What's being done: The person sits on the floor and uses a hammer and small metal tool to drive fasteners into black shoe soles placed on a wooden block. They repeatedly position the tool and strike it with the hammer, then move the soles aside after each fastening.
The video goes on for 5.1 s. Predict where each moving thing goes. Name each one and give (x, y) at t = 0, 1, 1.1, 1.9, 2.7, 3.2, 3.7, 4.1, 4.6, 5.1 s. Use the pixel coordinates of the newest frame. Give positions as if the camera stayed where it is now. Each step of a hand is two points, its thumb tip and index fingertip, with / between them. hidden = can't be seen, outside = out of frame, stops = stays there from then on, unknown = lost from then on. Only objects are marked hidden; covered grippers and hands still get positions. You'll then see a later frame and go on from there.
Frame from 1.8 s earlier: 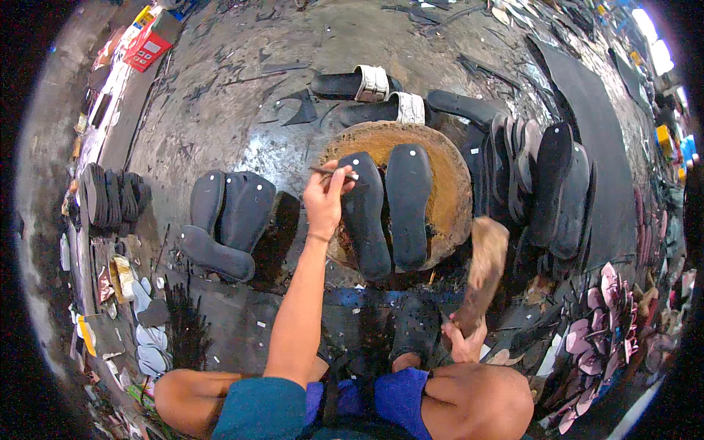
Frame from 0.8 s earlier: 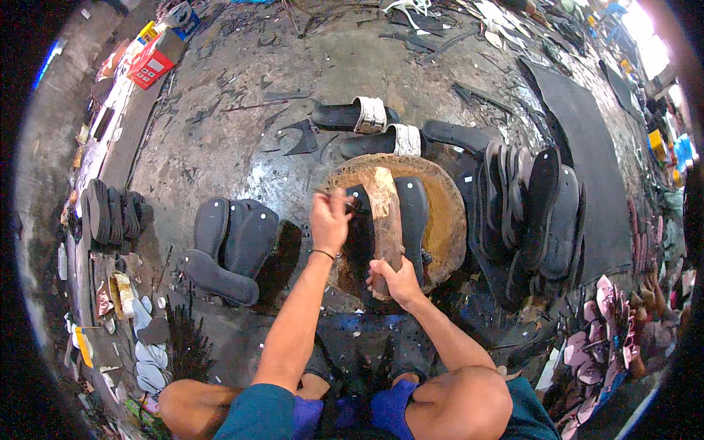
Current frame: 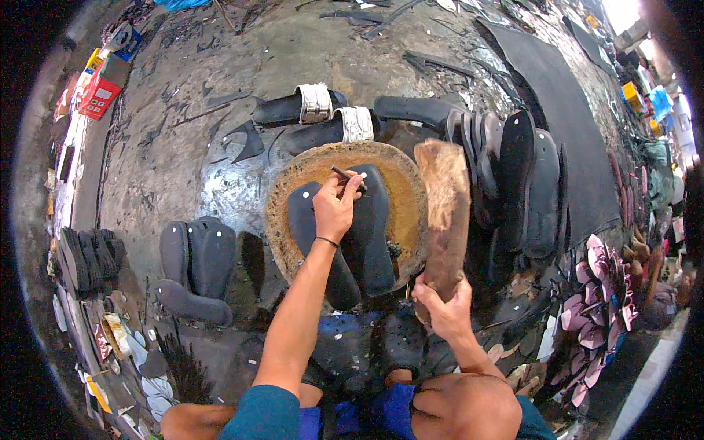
wooden club mallet: (444, 225) (408, 218) (411, 219) (452, 261) (429, 245) (430, 250) (386, 266) (396, 270) (407, 253) (360, 280)
thin metal punch: (348, 179) (286, 230) (287, 247) (357, 225) (340, 231) (332, 234) (321, 242) (312, 249) (312, 249) (305, 254)
left hand: (356, 177)/(355, 176) (288, 224)/(298, 226) (283, 235)/(292, 237) (366, 226)/(363, 222) (357, 231)/(357, 238) (338, 231)/(336, 225) (364, 249)/(358, 236) (317, 243)/(328, 248) (316, 247)/(314, 242) (346, 255)/(337, 245)
right hand: (417, 286)/(427, 268) (385, 266)/(393, 256) (385, 266)/(395, 255) (427, 314)/(435, 303) (416, 288)/(407, 277) (410, 303)/(414, 289) (425, 325)/(423, 303) (400, 305)/(393, 297) (392, 313)/(399, 295) (409, 323)/(411, 288)

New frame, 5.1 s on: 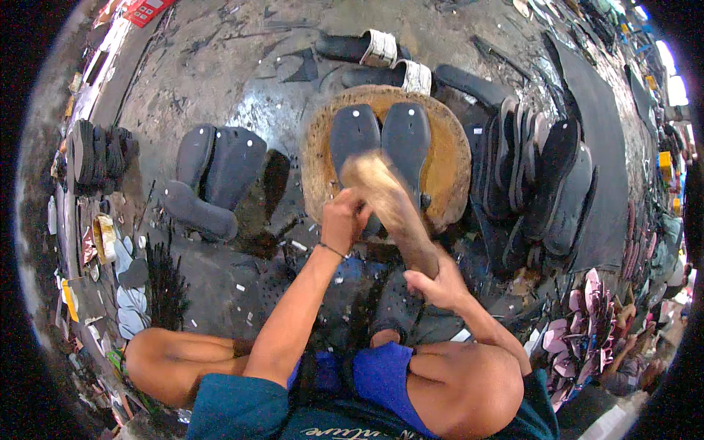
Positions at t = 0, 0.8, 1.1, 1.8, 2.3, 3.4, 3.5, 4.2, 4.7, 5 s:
wooden club mallet: (394, 214) (415, 204) (449, 179) (461, 277) (418, 266) hidden hidden hidden (430, 272) (478, 279)
thin metal punch: (333, 184) (319, 188) (334, 188) (314, 179) hidden (231, 197) (227, 201) (370, 205) (307, 161) (301, 142)
black shoe sole: (406, 157) (406, 157) (406, 157) (406, 157) (335, 166) (554, 167) stops
black shoe sole: (199, 211) (199, 211) (199, 211) (199, 211) (181, 215) (407, 163) (395, 166) stops
left hand: (374, 197)/(368, 184) (326, 186)/(326, 182) (348, 191)/(341, 186) (320, 172)/(327, 179) (201, 205)/(179, 216) (248, 207)/(232, 205) (249, 198)/(235, 200) (389, 216)/(390, 204) (302, 158)/(303, 154) (309, 139)/(307, 131)
right hand: (427, 275)/(435, 241) (394, 258)/(400, 251) (419, 272)/(427, 245) (453, 307)/(477, 294) (349, 235)/(355, 193) (403, 220)/(421, 185) (390, 226)/(410, 190) (399, 222)/(392, 236) (421, 298)/(449, 288) (438, 312)/(465, 291)

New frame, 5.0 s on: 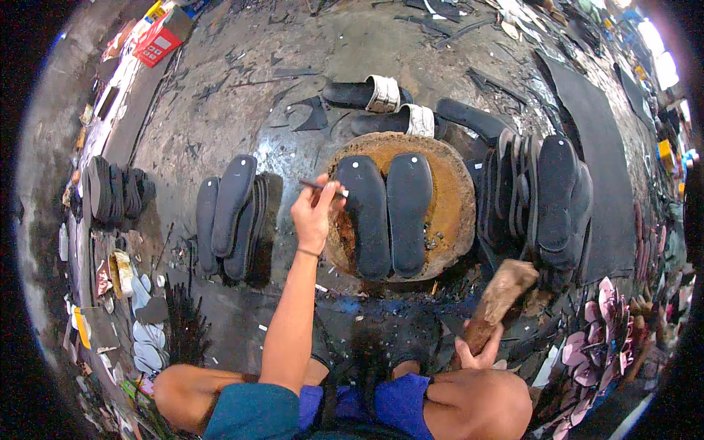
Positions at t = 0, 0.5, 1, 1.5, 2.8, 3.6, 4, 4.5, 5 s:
wooden club mallet: (495, 306) (435, 245) (390, 212) (432, 208) (439, 206) (452, 234) (466, 247) (609, 336) (464, 229)
thin metal punch: (323, 188) (346, 169) (365, 196) (387, 225) (401, 167) (337, 234) (393, 197) (416, 206) (392, 206)
left hand: (331, 186)/(328, 178) (356, 169)/(353, 168) (368, 188)/(362, 180) (398, 229)/(395, 220) (415, 172)/(410, 170) (335, 228)/(338, 227) (402, 199)/(398, 192) (421, 213)/(415, 206) (407, 209)/(404, 215)
right hand: (459, 340)/(483, 318) (431, 302)/(452, 272) (394, 251)/(403, 240) (414, 240)/(413, 236) (427, 238)/(427, 240) (427, 265)/(430, 259) (441, 289)/(455, 278) (541, 339)/(564, 281) (449, 262)/(438, 258)

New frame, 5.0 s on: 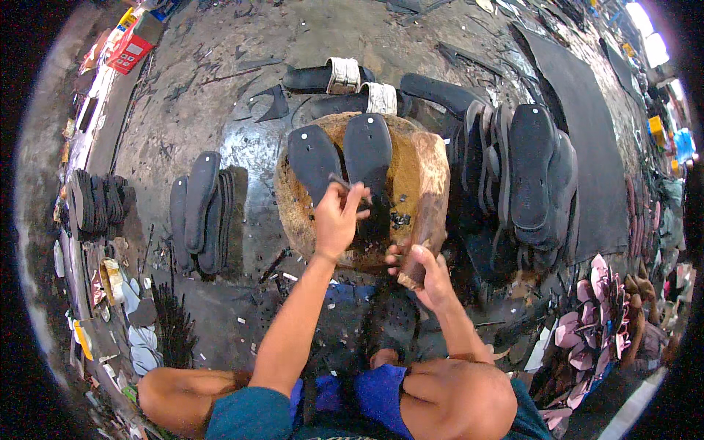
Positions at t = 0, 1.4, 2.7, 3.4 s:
wooden club mallet: (428, 209) (405, 222) (397, 214) (451, 180)
thin metal punch: (350, 189) (334, 224) (318, 220) (311, 201)
left hand: (365, 191)/(364, 198) (339, 216)/(347, 219) (330, 214)/(333, 217) (320, 205)/(319, 201)
right hand: (414, 245)/(404, 241) (394, 260)/(388, 256) (384, 258)/(378, 255) (398, 277)/(409, 247)

